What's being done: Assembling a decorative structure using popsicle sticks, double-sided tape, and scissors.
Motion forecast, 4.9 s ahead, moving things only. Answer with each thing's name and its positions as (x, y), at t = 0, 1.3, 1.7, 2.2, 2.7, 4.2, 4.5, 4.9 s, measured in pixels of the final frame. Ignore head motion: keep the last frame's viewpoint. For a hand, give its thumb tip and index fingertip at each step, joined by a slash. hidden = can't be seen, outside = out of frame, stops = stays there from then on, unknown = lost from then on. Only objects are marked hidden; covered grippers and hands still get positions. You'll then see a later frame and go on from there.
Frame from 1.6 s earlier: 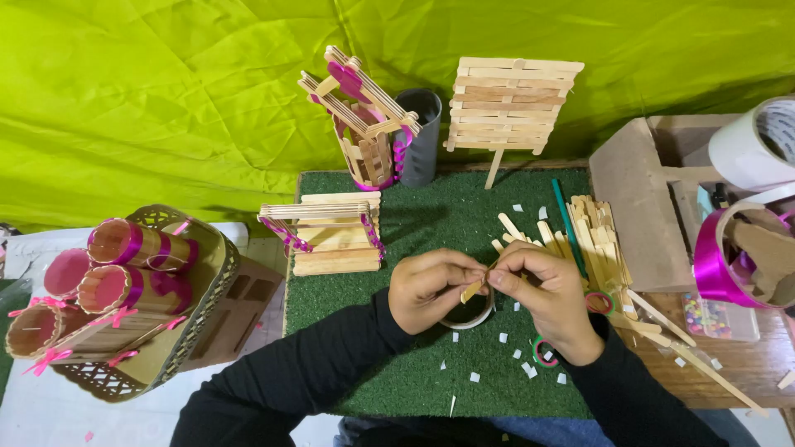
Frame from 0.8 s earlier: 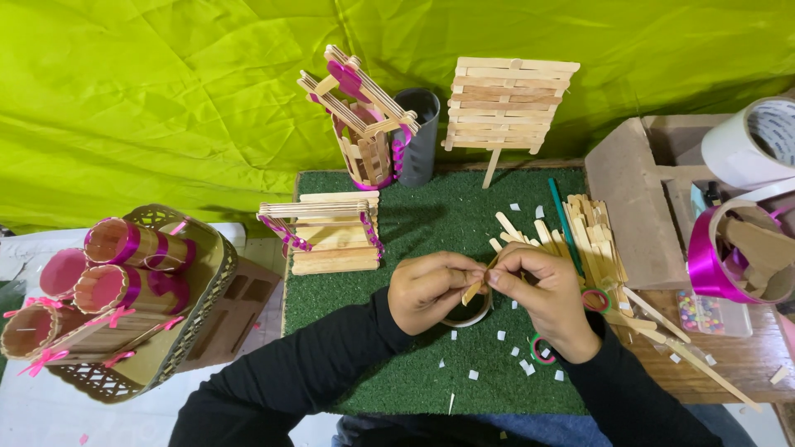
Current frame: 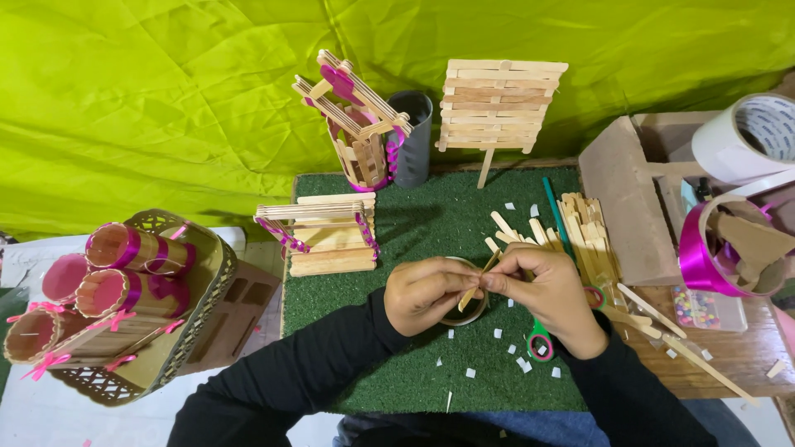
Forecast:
wooden popsicle stick: (478, 281) (465, 259) (467, 273) (476, 295) (477, 299) (477, 316) stops
left hand: (477, 287)/(480, 287) (467, 257)/(468, 249) (460, 250)/(471, 244) (477, 265)/(482, 260) (478, 268)/(481, 267) (480, 279)/(488, 281) stops
right hand: (478, 279)/(487, 285) (472, 266)/(478, 276) (470, 279)/(468, 288) (469, 290)/(500, 293) (466, 297)/(496, 292) (478, 289)/(481, 292) (478, 293)/(484, 300) (483, 290)/(485, 300)

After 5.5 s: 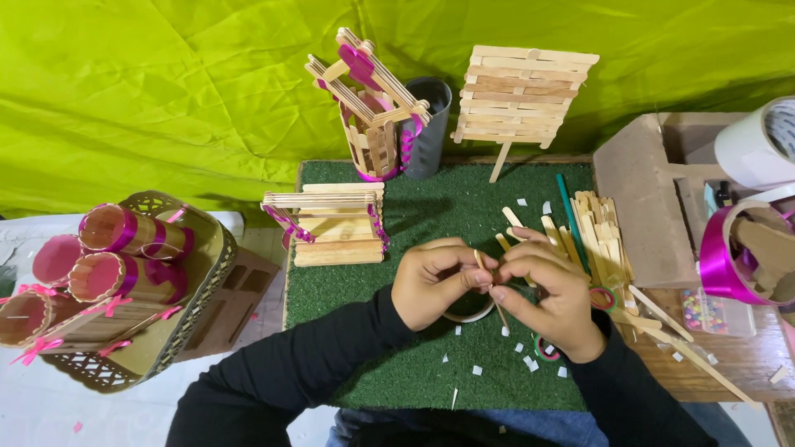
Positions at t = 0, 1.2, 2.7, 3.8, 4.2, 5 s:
wooden popsicle stick: (491, 289) (486, 277) (476, 255) (481, 258) (483, 259) (487, 265)
wooden popsicle stick: hidden hidden (554, 243) (498, 253) (493, 257) (490, 263)
left hand: (493, 277)/(493, 266) (491, 277)/(495, 269) (464, 251)/(469, 238) (468, 254)/(473, 246) (470, 256)/(474, 247) (476, 265)/(480, 245)
right hand: (496, 287)/(498, 284) (499, 274)/(506, 284) (544, 252)/(543, 250) (509, 260)/(502, 240) (496, 270)/(495, 248) (492, 274)/(490, 254)

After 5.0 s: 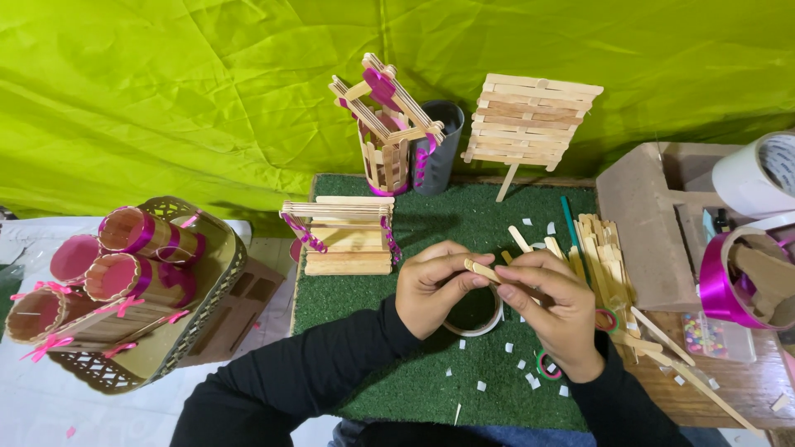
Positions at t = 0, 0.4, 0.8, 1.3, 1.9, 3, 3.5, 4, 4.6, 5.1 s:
wooden popsicle stick: (496, 279) (496, 279) (498, 280) (496, 279) (492, 272) (484, 268) (487, 261) (490, 266) (485, 261) (484, 260)
wooden popsicle stick: (499, 278) (499, 278) (500, 279) (498, 277) (495, 270) (487, 266) (489, 261) (493, 265) (487, 261) (487, 260)
left hand: (486, 279)/(490, 259) (486, 276)/(491, 263) (486, 276)/(491, 261) (490, 282)/(491, 266) (489, 272)/(487, 258) (478, 259)/(478, 250) (469, 252)/(471, 240) (477, 257)/(477, 243) (469, 252)/(471, 237) (468, 242)/(466, 229)
right hand: (500, 289)/(499, 269) (508, 287)/(499, 269) (505, 289)/(501, 267) (503, 284)/(499, 276) (495, 283)/(493, 276) (488, 284)/(489, 277) (513, 275)/(507, 259) (516, 276)/(512, 258) (521, 286)/(507, 259) (511, 280)/(504, 265)

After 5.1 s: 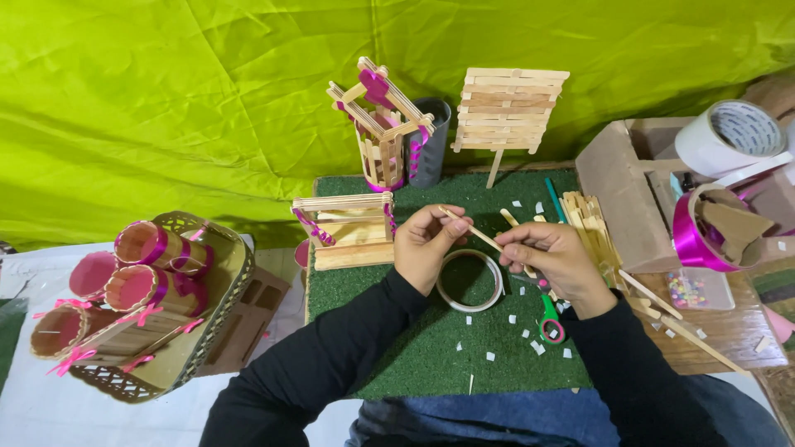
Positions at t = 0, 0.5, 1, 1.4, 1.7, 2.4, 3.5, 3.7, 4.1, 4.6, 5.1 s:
wooden popsicle stick: (482, 236) (481, 230) (484, 229) (482, 230) (484, 224) (477, 215) (505, 232) (499, 256) stops
wooden popsicle stick: (484, 236) (484, 230) (486, 229) (485, 230) (487, 224) (479, 215) (506, 231) (500, 255) stops
thin roll of double-sided tape: (468, 279) (468, 279) (468, 279) (468, 279) (468, 279) (468, 279) (471, 278) (465, 275) (472, 261) (462, 284) (468, 292)
green and pink scissors: (547, 300) (547, 300) (547, 300) (547, 300) (547, 300) (547, 300) (547, 300) (547, 300) (553, 294) (568, 310) (601, 297)
left hand: (466, 220)/(463, 210) (464, 218)/(459, 208) (468, 225)/(463, 211) (466, 225)/(462, 210) (465, 220)/(460, 207) (455, 217)/(452, 206) (502, 325)/(491, 285) (492, 306)/(489, 283) (471, 256)/(487, 239) (480, 258)/(482, 261) (492, 267)/(495, 264)
right hand: (508, 252)/(500, 240) (505, 249)/(499, 236) (505, 249)/(501, 235) (503, 254)/(497, 240) (518, 232)/(507, 224) (516, 289)/(515, 284) (527, 260)/(522, 241) (530, 283)/(528, 268) (548, 331)/(555, 278) (592, 336)/(581, 301) (604, 340)/(607, 283)

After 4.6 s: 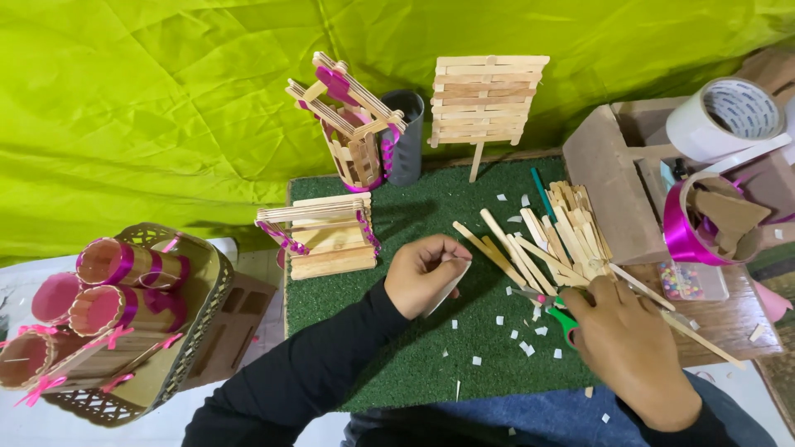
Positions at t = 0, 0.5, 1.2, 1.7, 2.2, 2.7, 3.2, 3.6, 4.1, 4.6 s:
thin roll of double-sided tape: (447, 287) (454, 295) (479, 300) (478, 301) (476, 296) (476, 296) (475, 299) (476, 299) (472, 294) (456, 300)
green and pink scissors: (558, 312) (591, 298) (539, 259) (541, 248) (545, 261) (538, 291) (529, 287) (532, 287) (529, 279) (533, 280)
left hand: (464, 260)/(466, 262) (477, 270)/(481, 265) (500, 305)/(499, 271) (500, 299)/(493, 277) (495, 295)/(495, 264) (492, 293)/(494, 261) (493, 300)/(500, 266) (494, 302)/(501, 266) (486, 290)/(487, 234) (472, 299)/(482, 257)
right hand: (585, 332)/(572, 297) (597, 338)/(599, 277) (507, 275)/(529, 235) (510, 269)/(530, 218) (518, 290)/(534, 229) (533, 332)/(530, 278) (527, 328)/(525, 286) (537, 322)/(526, 291) (512, 326)/(550, 264) (549, 322)/(554, 278)

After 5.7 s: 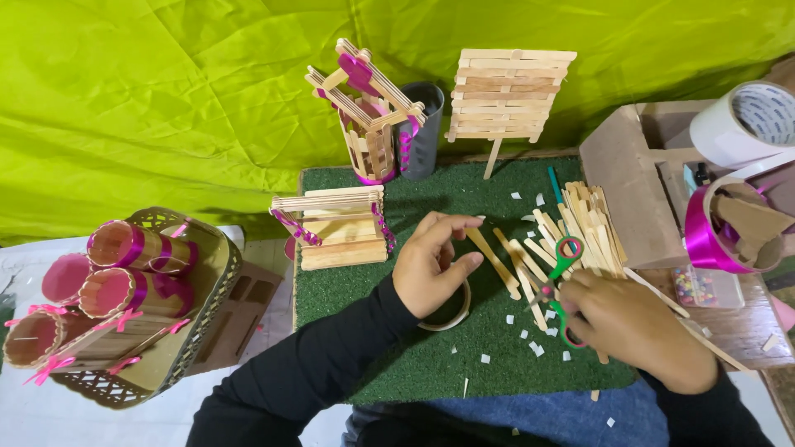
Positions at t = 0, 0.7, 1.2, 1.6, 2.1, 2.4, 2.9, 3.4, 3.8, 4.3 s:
wooden popsicle stick: (494, 260) (501, 238) (488, 258) (484, 260) (484, 258) (484, 259) (490, 269) (495, 310) (496, 319) (500, 319)
wooden popsicle stick: (496, 258) (503, 238) (492, 257) (489, 257) (493, 254) (496, 250) (504, 236) (498, 254) stops
green and pink scissors: (555, 291) (555, 309) stops
small white piece of tape: (481, 217) (435, 179) (443, 190) (442, 190) (438, 188) (439, 187) (448, 187) (489, 208) (494, 215) (498, 220)
left hand: (476, 255)/(478, 222) (471, 244)/(433, 183) (485, 258)/(445, 194) (483, 255)/(441, 194) (479, 252)/(438, 192) (477, 250)/(439, 191) (479, 256)/(448, 190) (491, 294)/(486, 210) (492, 305)/(493, 214) (498, 316)/(500, 222)
right hand: (576, 314)/(581, 317) (506, 256)/(504, 251) (492, 271)/(489, 267) (488, 269)/(486, 268) (494, 264)/(491, 268) (502, 261)/(500, 267) (513, 251)/(509, 253) (524, 230)/(511, 214) (516, 225)/(508, 215) (517, 212)/(499, 218)

